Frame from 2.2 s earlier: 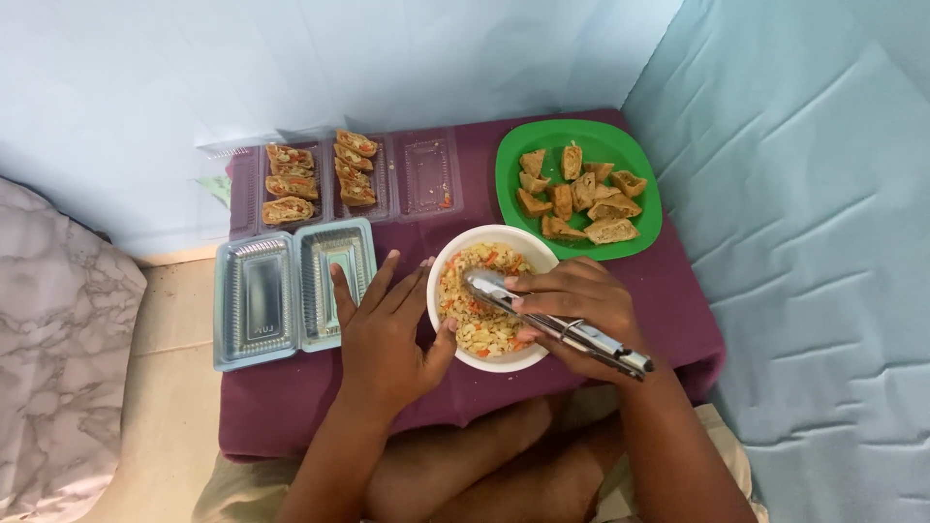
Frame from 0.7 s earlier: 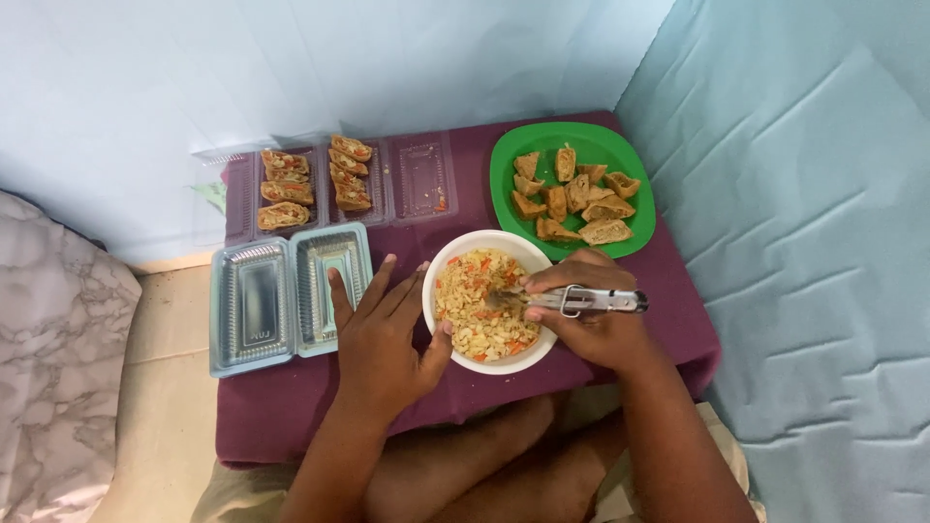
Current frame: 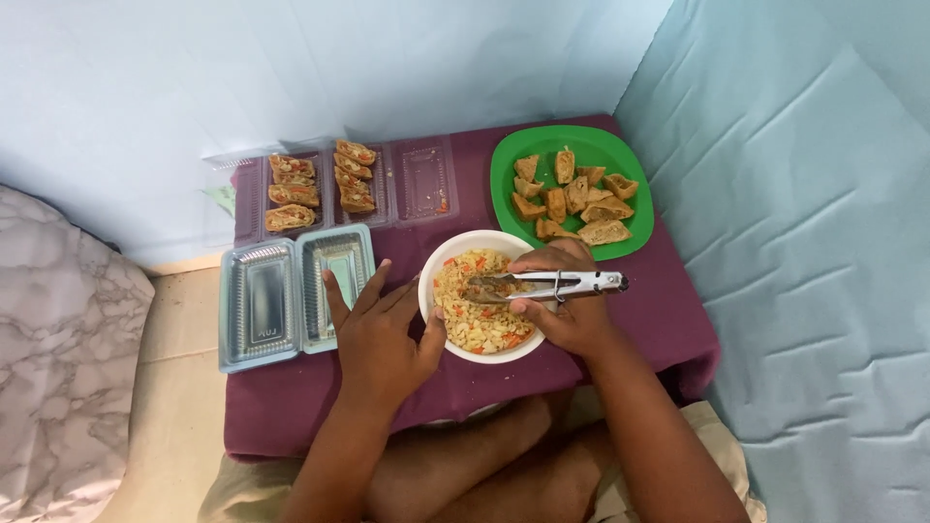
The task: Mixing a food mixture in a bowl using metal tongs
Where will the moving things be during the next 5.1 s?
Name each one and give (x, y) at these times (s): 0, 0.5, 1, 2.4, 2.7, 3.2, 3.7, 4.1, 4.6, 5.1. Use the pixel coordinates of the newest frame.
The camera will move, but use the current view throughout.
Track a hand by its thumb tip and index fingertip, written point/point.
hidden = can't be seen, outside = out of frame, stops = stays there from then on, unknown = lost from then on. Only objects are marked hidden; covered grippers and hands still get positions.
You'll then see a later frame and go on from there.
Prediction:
metal tongs: (546, 286) (541, 280) (558, 273) (588, 295) (550, 304) (557, 305) (570, 296) (548, 305) (569, 301) (554, 306)
left hand: (434, 312)/(426, 285) (445, 303)/(425, 291) (437, 304)/(421, 293) (457, 332)/(426, 275) stops
right hand: (507, 302)/(512, 271) (505, 294)/(521, 262) (522, 292)/(537, 264) (543, 317)/(555, 287) (517, 311)/(524, 291) (518, 313)/(522, 292) (529, 299)/(538, 278) (514, 308)/(519, 289) (530, 312)/(539, 290) (522, 311)/(526, 295)

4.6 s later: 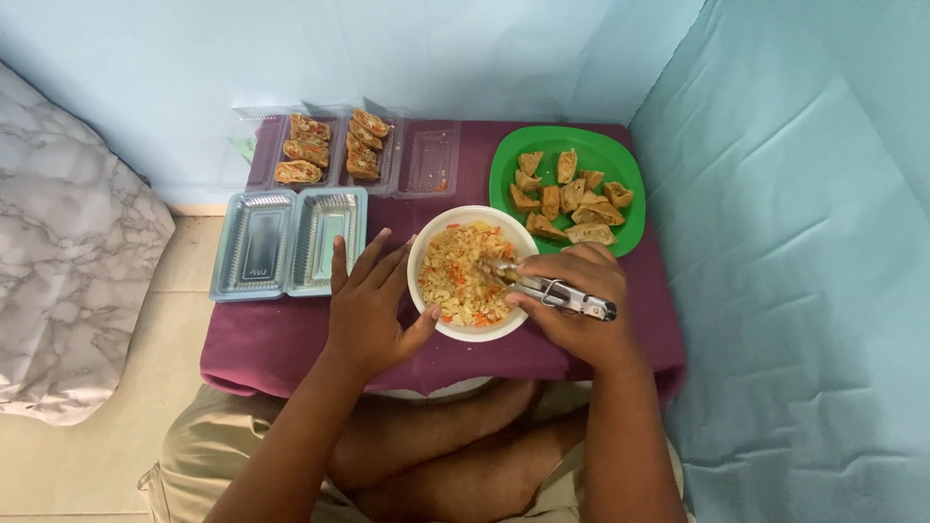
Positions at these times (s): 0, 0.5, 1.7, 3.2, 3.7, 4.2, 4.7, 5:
metal tongs: (548, 289) (532, 290) (528, 295) (567, 295) (537, 290) (525, 303) (553, 298) (534, 290)
right hand: (509, 294)/(521, 273) (501, 290)/(507, 276) (497, 301)/(501, 283) (524, 303)/(532, 285) (501, 292)/(508, 279) (491, 308)/(498, 291) (515, 303)/(523, 290) (499, 286)/(508, 279)

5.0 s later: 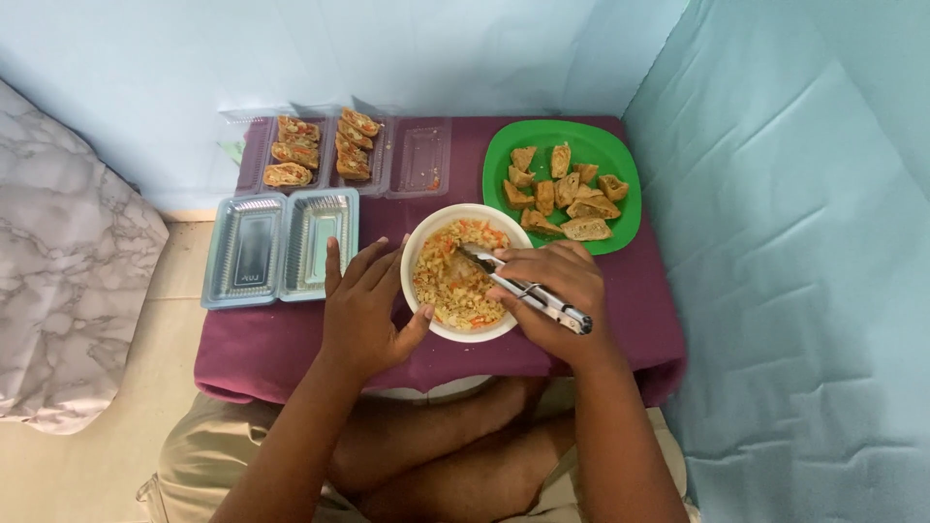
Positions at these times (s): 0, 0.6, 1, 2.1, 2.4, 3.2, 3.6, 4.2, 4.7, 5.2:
metal tongs: (526, 288) (510, 294) (546, 293) (541, 298) (509, 298) (515, 298) (552, 298) (528, 292) (535, 303) (566, 288)
right hand: (490, 285)/(499, 277) (479, 295)/(484, 285) (506, 297)/(519, 286) (504, 300)/(510, 288) (481, 301)/(481, 291) (481, 299)/(484, 287) (514, 304)/(525, 288) (489, 293)/(498, 279) (494, 310)/(507, 296) (517, 293)/(538, 284)

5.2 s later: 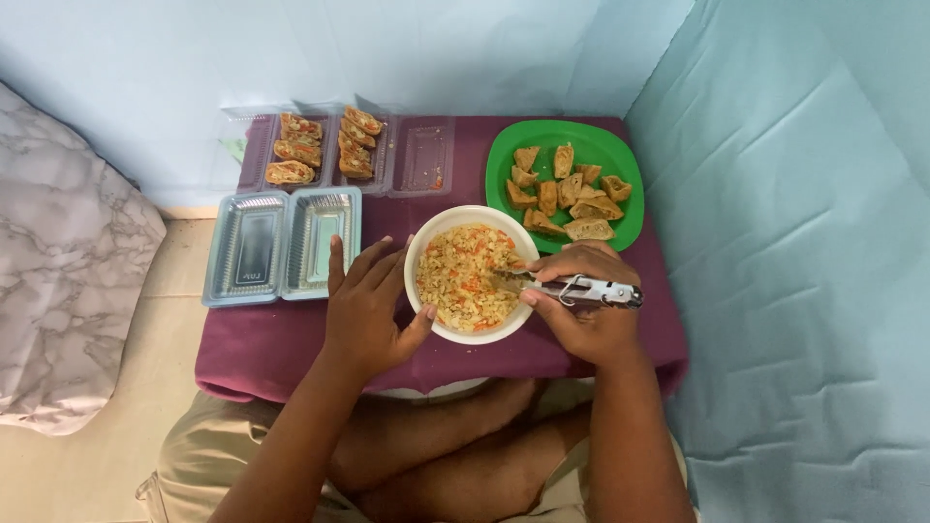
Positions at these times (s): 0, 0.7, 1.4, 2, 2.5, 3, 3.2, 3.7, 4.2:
metal tongs: (567, 288) (545, 293) (526, 295) (527, 296) (563, 293) (566, 287) (537, 294) stops
right hand: (518, 292)/(539, 283) (502, 304)/(518, 292) (487, 304)/(502, 292) (491, 306)/(501, 292) (519, 297)/(537, 286) (522, 290)/(542, 281) (499, 300)/(512, 286) (494, 299)/(507, 284) (494, 312)/(508, 290)

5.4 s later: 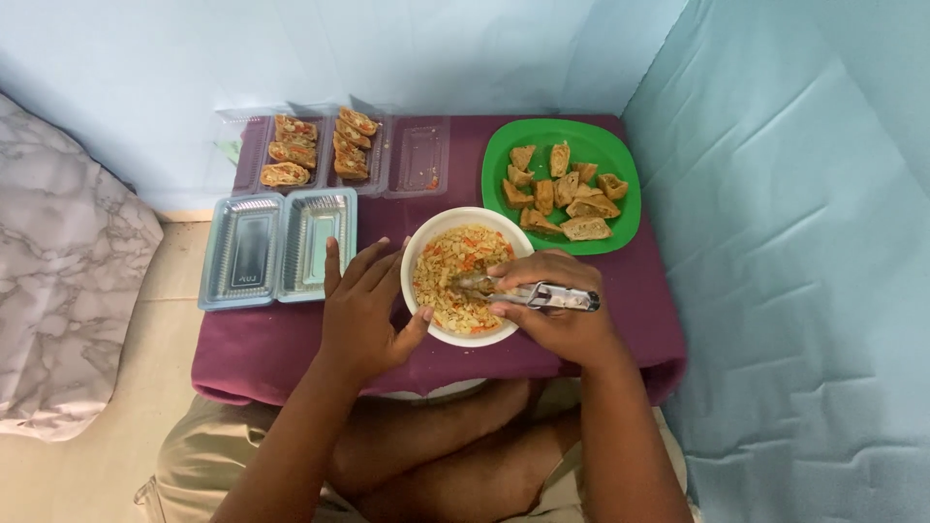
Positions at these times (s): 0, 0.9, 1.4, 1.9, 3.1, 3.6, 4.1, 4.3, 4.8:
metal tongs: (526, 293) (560, 283) (549, 287) (552, 288) (535, 294) (563, 286) (583, 287) (533, 293) (549, 292)
right hand: (488, 302)/(506, 290) (516, 287)/(537, 284) (506, 289)/(525, 284) (510, 293)/(528, 286) (499, 310)/(513, 295) (526, 310)/(542, 287) (539, 309)/(557, 287) (499, 313)/(513, 298) (509, 305)/(525, 295)

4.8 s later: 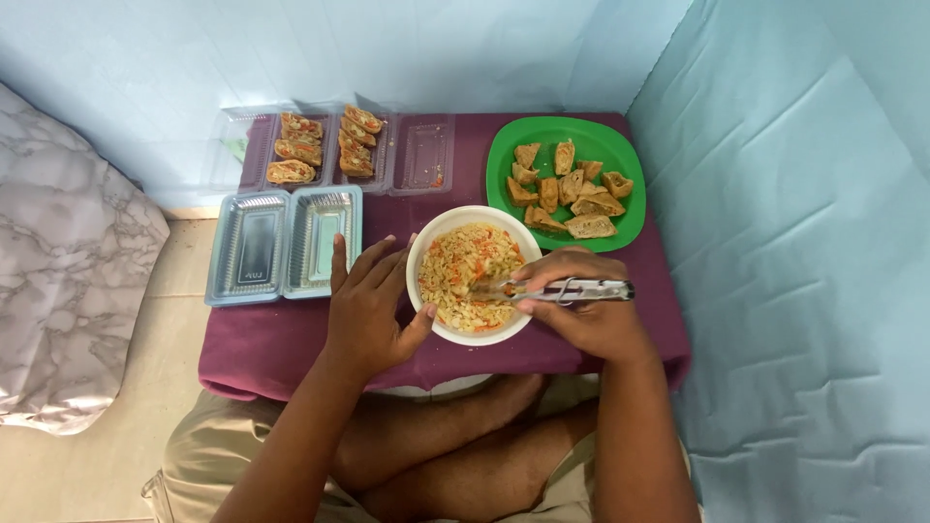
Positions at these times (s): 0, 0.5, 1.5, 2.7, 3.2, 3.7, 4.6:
metal tongs: (554, 291) (559, 288) (581, 288) (575, 285) (559, 277) (535, 247) (540, 248)
left hand: (436, 304)/(418, 253) (436, 304)/(418, 253) (434, 303)/(416, 253) (434, 302)/(418, 255) (437, 301)/(411, 256) (416, 280)/(397, 299) (397, 286)/(400, 301)
right hand: (514, 304)/(530, 294) (519, 298)/(539, 291) (541, 308)/(559, 289) (529, 297)/(550, 287) (515, 294)/(538, 271) (525, 255)/(569, 206) (533, 266)/(510, 296)

